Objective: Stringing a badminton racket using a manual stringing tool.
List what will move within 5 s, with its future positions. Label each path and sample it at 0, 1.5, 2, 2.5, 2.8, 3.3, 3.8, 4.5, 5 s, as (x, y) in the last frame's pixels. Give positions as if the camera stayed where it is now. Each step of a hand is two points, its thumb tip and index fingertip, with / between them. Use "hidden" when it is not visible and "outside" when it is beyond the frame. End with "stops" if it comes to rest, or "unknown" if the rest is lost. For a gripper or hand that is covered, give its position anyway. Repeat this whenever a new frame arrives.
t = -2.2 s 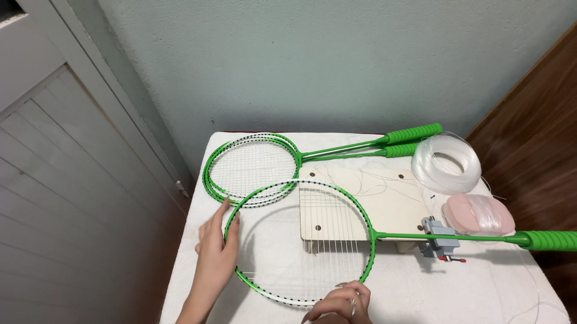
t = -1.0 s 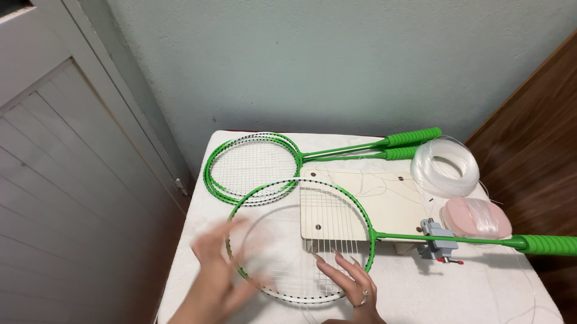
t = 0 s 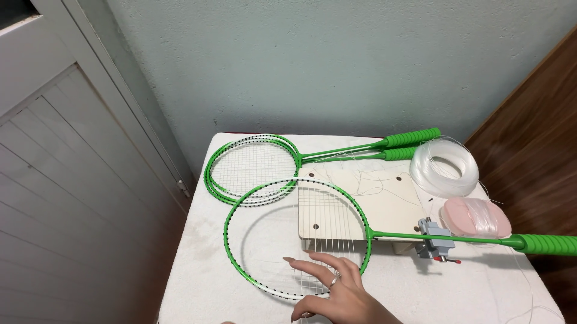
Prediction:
thin white racket string: (299, 310) (283, 306) (303, 301) (302, 301) (291, 262) (336, 247) (300, 218) (408, 266) (357, 288)
left hand: (293, 312)/(285, 306) (301, 323)/(305, 311) outside/(307, 305) (285, 282)/(295, 279) (281, 271)/(293, 260) (306, 300)/(314, 290) (310, 239)/(323, 234) (306, 304)/(315, 300) outside/(350, 222)
right hand: (298, 323)/(298, 321) (325, 322)/outside (317, 305)/(311, 309) (332, 273)/(326, 260) (301, 298)/(292, 297) (362, 221)/(355, 228) (309, 306)/(296, 292) (380, 252)/(366, 238) (349, 290)/(340, 291)

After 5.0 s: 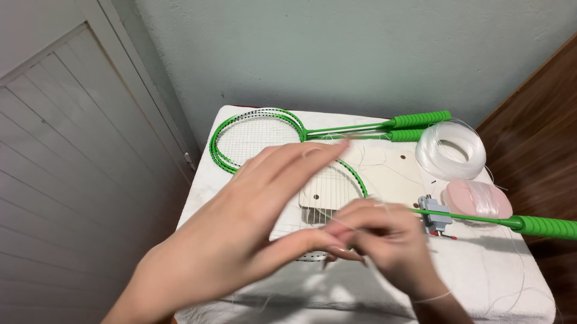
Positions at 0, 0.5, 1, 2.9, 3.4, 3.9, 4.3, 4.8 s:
thin white racket string: (347, 229) (387, 225) (320, 267) (306, 228) (308, 204) (310, 171) (313, 137) (313, 143)
left hand: (335, 250)/(341, 155) (304, 246)/(318, 247) (304, 263)/(312, 257) (278, 141)/(273, 150) (282, 146)/(280, 158) stops
right hand: (342, 240)/(333, 242) (508, 197)/(488, 170) (318, 267)/(304, 253) (469, 231)/(455, 226) unknown

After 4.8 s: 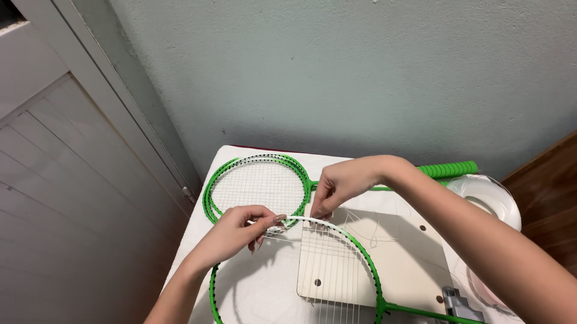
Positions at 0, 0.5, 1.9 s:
thin white racket string: (317, 216) (324, 201) (323, 197)
right hand: (323, 214)/(313, 219) (323, 195)/(331, 197) (312, 195)/(310, 196)

